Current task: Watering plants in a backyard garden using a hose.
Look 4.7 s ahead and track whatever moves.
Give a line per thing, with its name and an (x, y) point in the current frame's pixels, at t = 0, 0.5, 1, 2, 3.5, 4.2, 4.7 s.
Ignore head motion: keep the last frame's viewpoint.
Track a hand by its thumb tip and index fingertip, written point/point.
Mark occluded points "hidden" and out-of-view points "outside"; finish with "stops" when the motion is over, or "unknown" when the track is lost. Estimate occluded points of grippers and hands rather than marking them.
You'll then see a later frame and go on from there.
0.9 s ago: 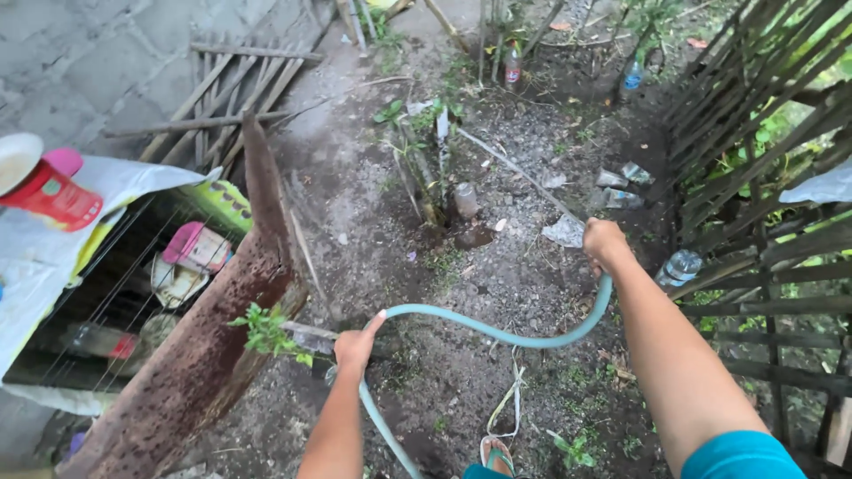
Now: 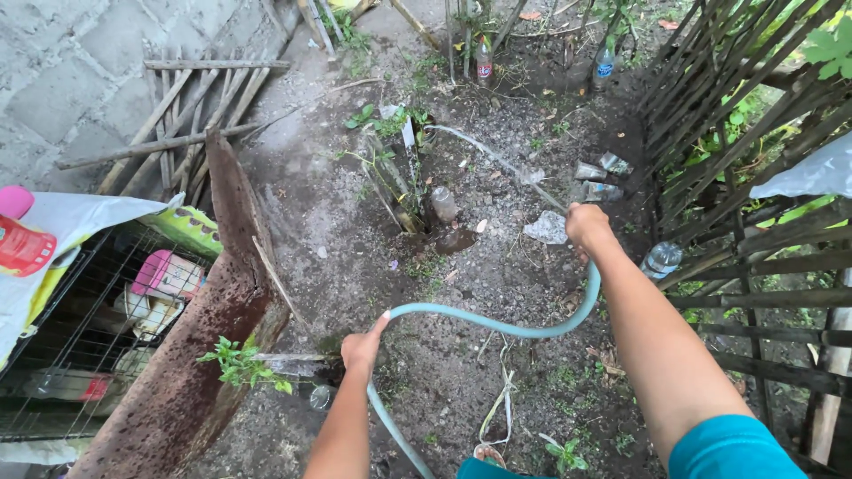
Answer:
light blue garden hose: (493, 325) (491, 323) (494, 324) (496, 336) (506, 367) (495, 361) (497, 360)
left hand: (389, 317)/(373, 348) (390, 309)/(375, 341) (391, 308)/(377, 339) (391, 330)/(380, 361) (413, 363)/(400, 393) (410, 355)/(396, 384) (414, 355)/(402, 383)
right hand: (573, 211)/(575, 235) (568, 208)/(572, 236) (570, 207)/(574, 235) (559, 217)/(565, 233) (559, 244)/(570, 260) (533, 238)/(546, 257) (530, 237)/(547, 251)

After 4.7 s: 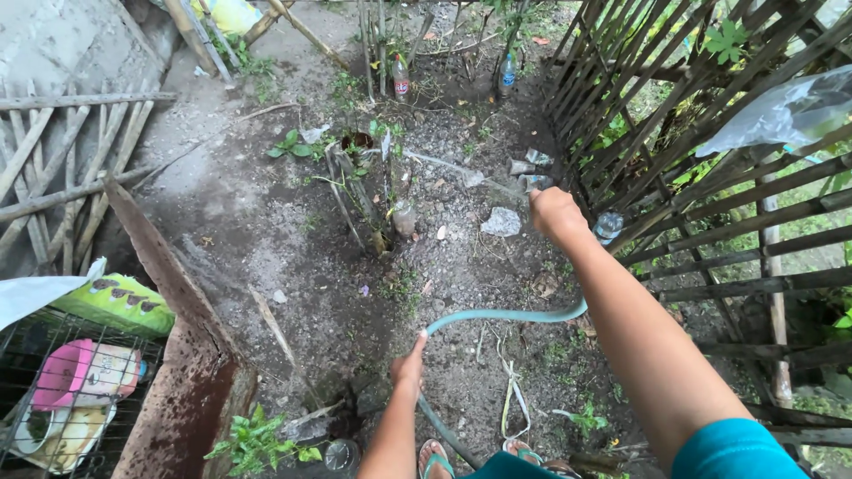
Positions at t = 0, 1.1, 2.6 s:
right hand: (533, 192)/(545, 206) (566, 190)/(572, 202) (583, 191)/(587, 203)

